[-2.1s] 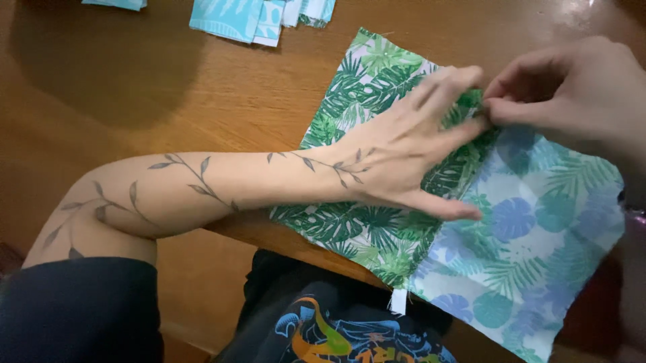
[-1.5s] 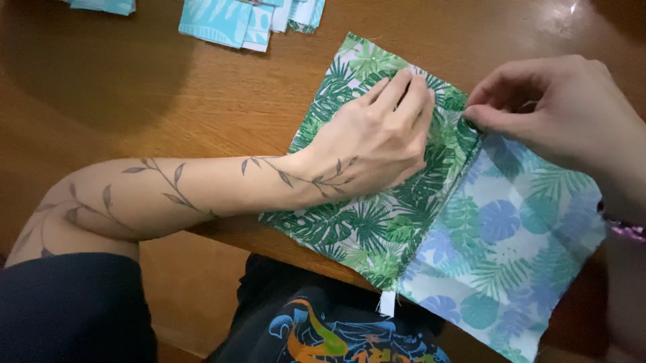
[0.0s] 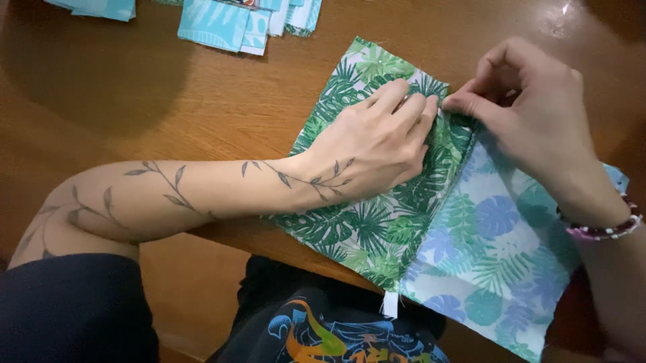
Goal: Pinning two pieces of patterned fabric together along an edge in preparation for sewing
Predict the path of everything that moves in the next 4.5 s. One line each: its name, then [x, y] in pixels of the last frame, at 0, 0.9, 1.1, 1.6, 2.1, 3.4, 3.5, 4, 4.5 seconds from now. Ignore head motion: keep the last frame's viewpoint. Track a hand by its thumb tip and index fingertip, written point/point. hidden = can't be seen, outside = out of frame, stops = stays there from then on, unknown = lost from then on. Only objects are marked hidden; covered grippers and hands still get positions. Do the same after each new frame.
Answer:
left hand: [426, 141]/[435, 93] [417, 163]/[365, 54] [417, 229]/[422, 125] [400, 233]/[435, 134] [398, 233]/[436, 135] [333, 188]/[368, 97] [314, 202]/[362, 97] [286, 232]/[361, 98] [282, 235]/[361, 95]
right hand: [443, 101]/[480, 90] [447, 121]/[457, 110] [445, 118]/[455, 106] [359, 69]/[365, 54] [422, 59]/[406, 43] [450, 164]/[456, 166] [451, 165]/[456, 168] [452, 163]/[454, 163] [440, 80]/[437, 82]

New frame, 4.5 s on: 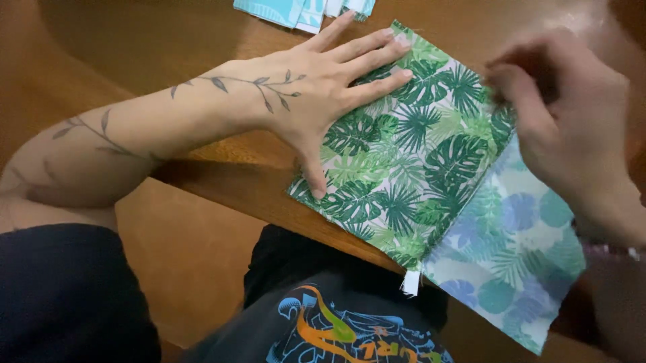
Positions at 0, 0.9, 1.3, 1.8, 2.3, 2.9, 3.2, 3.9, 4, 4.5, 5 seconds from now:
left hand: [316, 205]/[413, 73] [386, 91]/[401, 40] [383, 53]/[396, 25] [391, 60]/[400, 28] [402, 65]/[413, 25] [402, 70]/[414, 22] [404, 71]/[416, 19] [409, 71]/[424, 16] [406, 68]/[421, 18] [402, 70]/[415, 21] [403, 68]/[406, 21]
right hand: [495, 65]/[492, 67] [429, 70]/[428, 68] [432, 74]/[430, 68] [431, 75]/[429, 70] [428, 75]/[426, 71] [425, 68]/[425, 65] [426, 67]/[427, 64] [419, 67]/[424, 63] [423, 71]/[425, 68] [431, 73]/[425, 68] [423, 62]/[422, 66]

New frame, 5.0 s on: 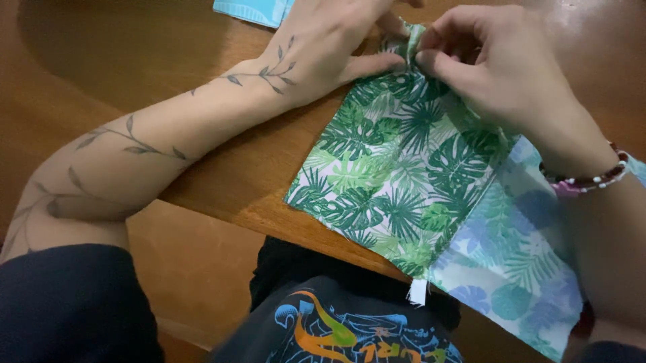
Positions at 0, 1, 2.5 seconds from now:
green and blue leaf-print fabric panels: [471, 194] [473, 194] [490, 204]
left hand: [400, 64]/[400, 13] [395, 73]/[393, 24] [414, 241]/[474, 134]
right hand: [422, 55]/[421, 60] [425, 73]/[434, 52] [477, 253]/[503, 167]

